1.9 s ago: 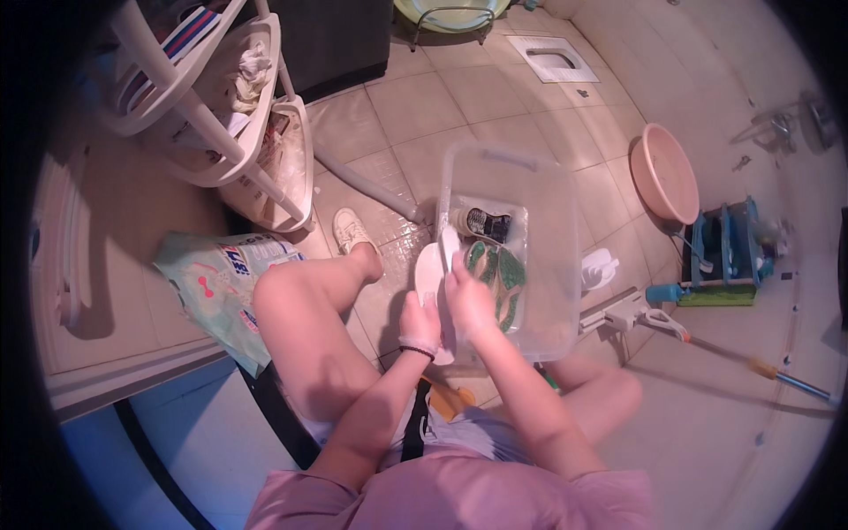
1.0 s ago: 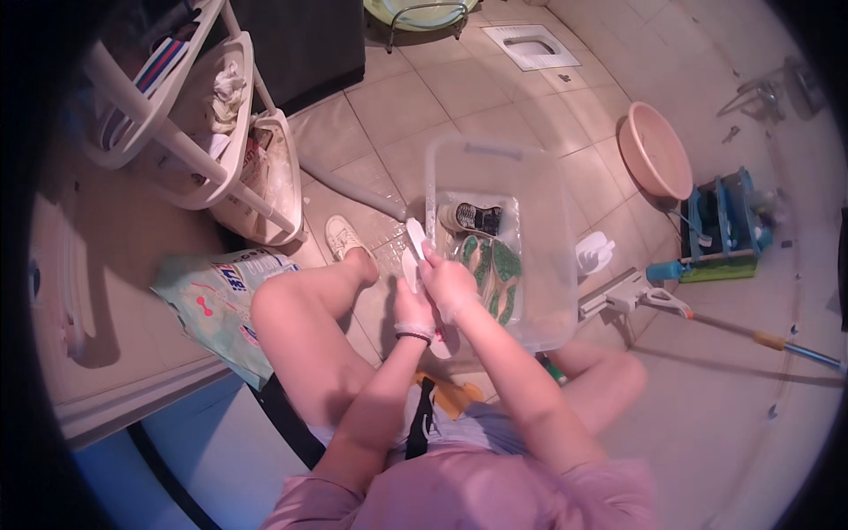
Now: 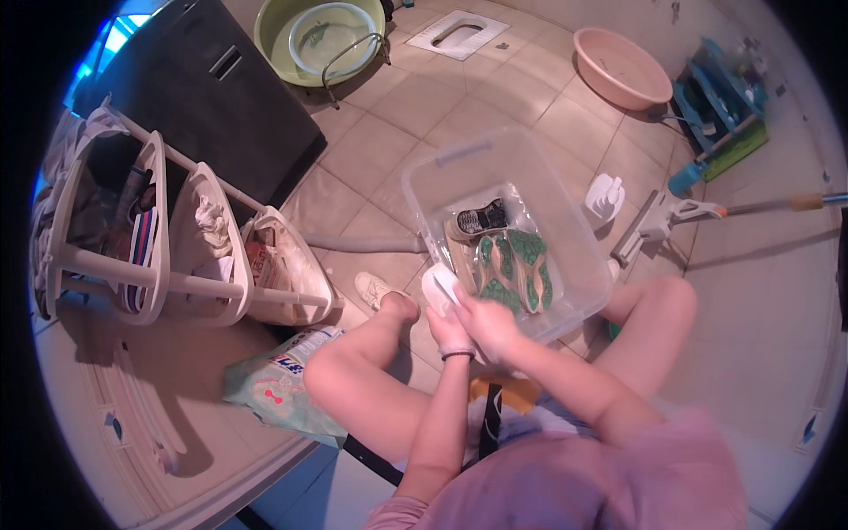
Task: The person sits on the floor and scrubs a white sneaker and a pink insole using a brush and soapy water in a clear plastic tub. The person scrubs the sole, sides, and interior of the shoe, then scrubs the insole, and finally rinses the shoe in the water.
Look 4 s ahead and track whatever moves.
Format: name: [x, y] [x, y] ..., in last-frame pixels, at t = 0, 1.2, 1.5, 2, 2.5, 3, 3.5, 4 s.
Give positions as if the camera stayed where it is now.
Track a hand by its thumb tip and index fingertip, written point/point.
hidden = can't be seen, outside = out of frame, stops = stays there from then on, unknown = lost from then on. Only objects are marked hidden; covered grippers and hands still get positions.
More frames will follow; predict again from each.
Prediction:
white scrub brush: [448, 288] [455, 287] [474, 328] [471, 320] [457, 306] [452, 286] [444, 265] [453, 259]
right hand: [459, 308]/[454, 290] [464, 309]/[462, 290] [484, 352]/[481, 331] [482, 340]/[477, 320] [474, 334]/[468, 312] [467, 308]/[463, 286] [459, 289]/[455, 269] [462, 280]/[459, 261]

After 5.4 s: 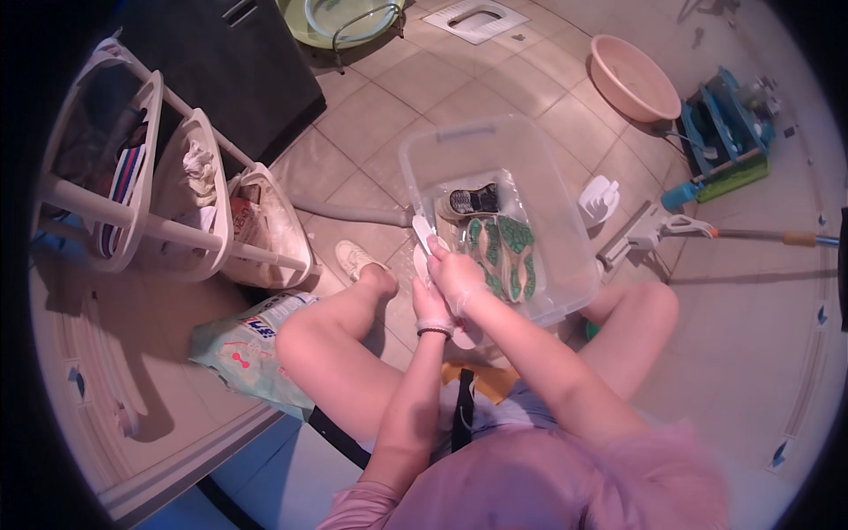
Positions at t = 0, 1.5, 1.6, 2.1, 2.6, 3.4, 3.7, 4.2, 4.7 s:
white scrub brush: [425, 238] [443, 283] [434, 274] [426, 260] [419, 253] [424, 268] [419, 261] [418, 251] [425, 222]
left hand: [434, 277]/[434, 276] [427, 285]/[424, 285] [425, 286]/[423, 286] [425, 283]/[424, 282] [423, 281]/[422, 284] [451, 300]/[433, 285] [450, 300]/[435, 281] [459, 297]/[443, 278] [445, 300]/[433, 281]
right hand: [436, 266]/[434, 248] [450, 300]/[447, 278] [447, 305]/[444, 283] [436, 282]/[431, 263] [430, 275]/[424, 255] [445, 289]/[435, 276] [437, 281]/[429, 266] [437, 272]/[432, 263] [434, 239]/[433, 229]

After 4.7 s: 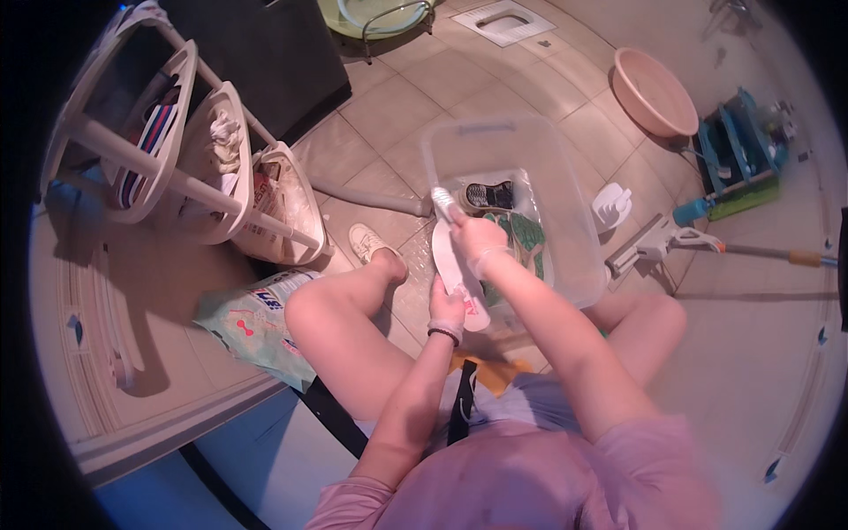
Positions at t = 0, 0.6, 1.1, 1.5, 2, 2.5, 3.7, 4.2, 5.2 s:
pale pink insole: [457, 276] [445, 289] [446, 292] [455, 289] [455, 286] [460, 282] [463, 279] [463, 277] [446, 281]
white scrub brush: [448, 208] [450, 273] [459, 281] [462, 281] [459, 272] [456, 253] [464, 273] [469, 277] [486, 271]
left hand: [459, 287]/[449, 268] [451, 294]/[440, 286] [443, 277]/[433, 272] [448, 277]/[441, 275] [447, 272]/[440, 266] [452, 267]/[444, 262] [454, 263]/[448, 256] [454, 265]/[448, 256] [432, 270]/[427, 267]
right hand: [455, 226]/[455, 217] [459, 299]/[456, 278] [470, 301]/[469, 282] [471, 296]/[471, 277] [467, 293]/[467, 273] [463, 274]/[463, 255] [470, 298]/[470, 278] [475, 300]/[476, 281] [481, 286]/[491, 270]

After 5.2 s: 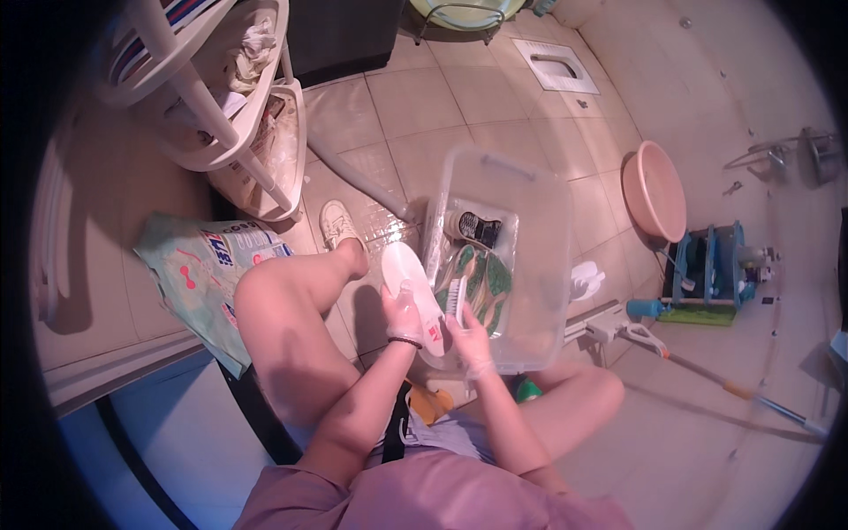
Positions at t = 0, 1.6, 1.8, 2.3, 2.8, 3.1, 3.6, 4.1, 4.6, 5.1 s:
pale pink insole: [415, 297] [421, 287] [422, 284] [419, 280] [431, 281] [428, 283] [408, 288] [421, 299] stops
white scrub brush: [456, 302] [435, 273] [442, 256] [415, 280] [424, 292] [439, 252] [428, 250] [439, 307] [438, 284] [436, 256]
left hand: [406, 281]/[400, 275] [420, 292]/[418, 285] [419, 288]/[419, 282] [413, 287]/[413, 282] [421, 293]/[420, 285] [421, 289]/[418, 282] [420, 299]/[416, 297] [413, 273]/[408, 268] [420, 273]/[415, 265] [420, 268]/[417, 260]
right hand: [447, 316]/[460, 302] [440, 301]/[445, 284] [441, 285]/[447, 265] [430, 293]/[431, 275] [432, 306]/[430, 290] [440, 280]/[443, 262] [432, 273]/[433, 256] [434, 329]/[435, 308] [439, 311]/[440, 291] [436, 289]/[438, 271]

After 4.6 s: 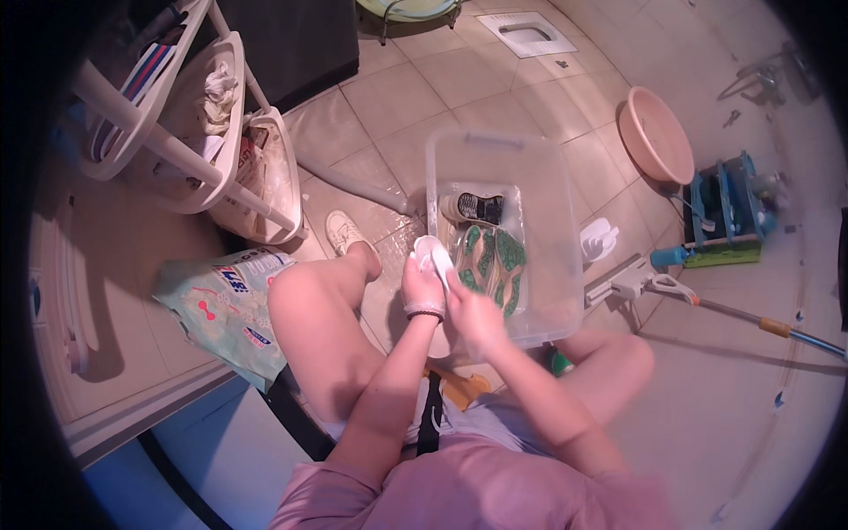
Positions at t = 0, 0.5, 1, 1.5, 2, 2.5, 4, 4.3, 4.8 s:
pale pink insole: [436, 290] [435, 290] [436, 285] [448, 283] [442, 278] [447, 292] [419, 296] [419, 278] [471, 280]
white scrub brush: [444, 270] [436, 243] [436, 242] [445, 229] [434, 223] [475, 226] [461, 258] [474, 284] [526, 243]
left hand: [427, 263]/[422, 257] [427, 259]/[423, 252] [427, 258]/[424, 253] [426, 255]/[425, 251] [420, 250]/[425, 250] [444, 253]/[455, 260] [425, 247]/[444, 239] [399, 234]/[415, 240] [442, 262]/[469, 254]
right hand: [450, 296]/[447, 276] [442, 275]/[442, 258] [441, 270]/[442, 252] [440, 257]/[440, 240] [441, 244]/[445, 231] [466, 265]/[472, 247] [458, 296]/[463, 270] [470, 297]/[467, 286] [502, 252]/[502, 246]

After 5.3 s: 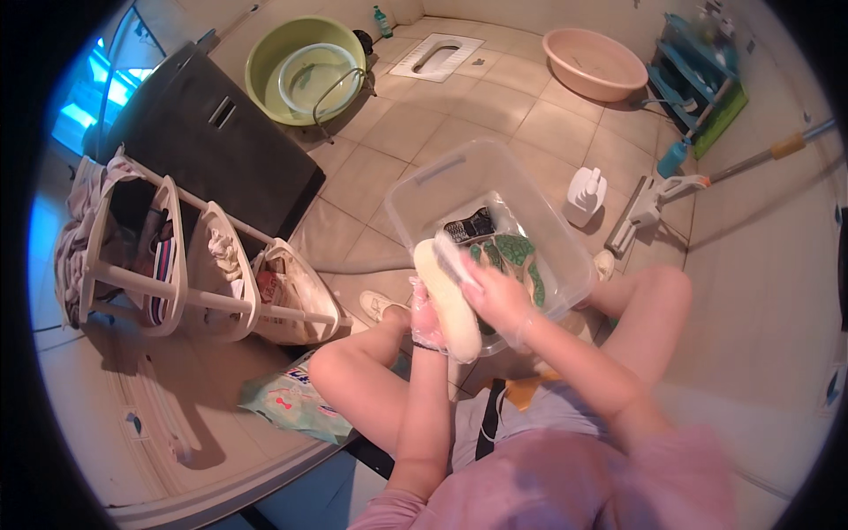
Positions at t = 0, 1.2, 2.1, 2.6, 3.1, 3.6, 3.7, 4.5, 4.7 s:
white scrub brush: [454, 258] [435, 262] [451, 305] [451, 301] [454, 258] [450, 250] [445, 278] [440, 294] [447, 311]
right hand: [466, 292]/[467, 262] [451, 291]/[444, 268] [465, 317]/[458, 290] [466, 319]/[459, 292] [469, 291]/[466, 265] [462, 286]/[457, 262] [460, 304]/[453, 280] [459, 318]/[453, 295] [465, 333]/[458, 309]

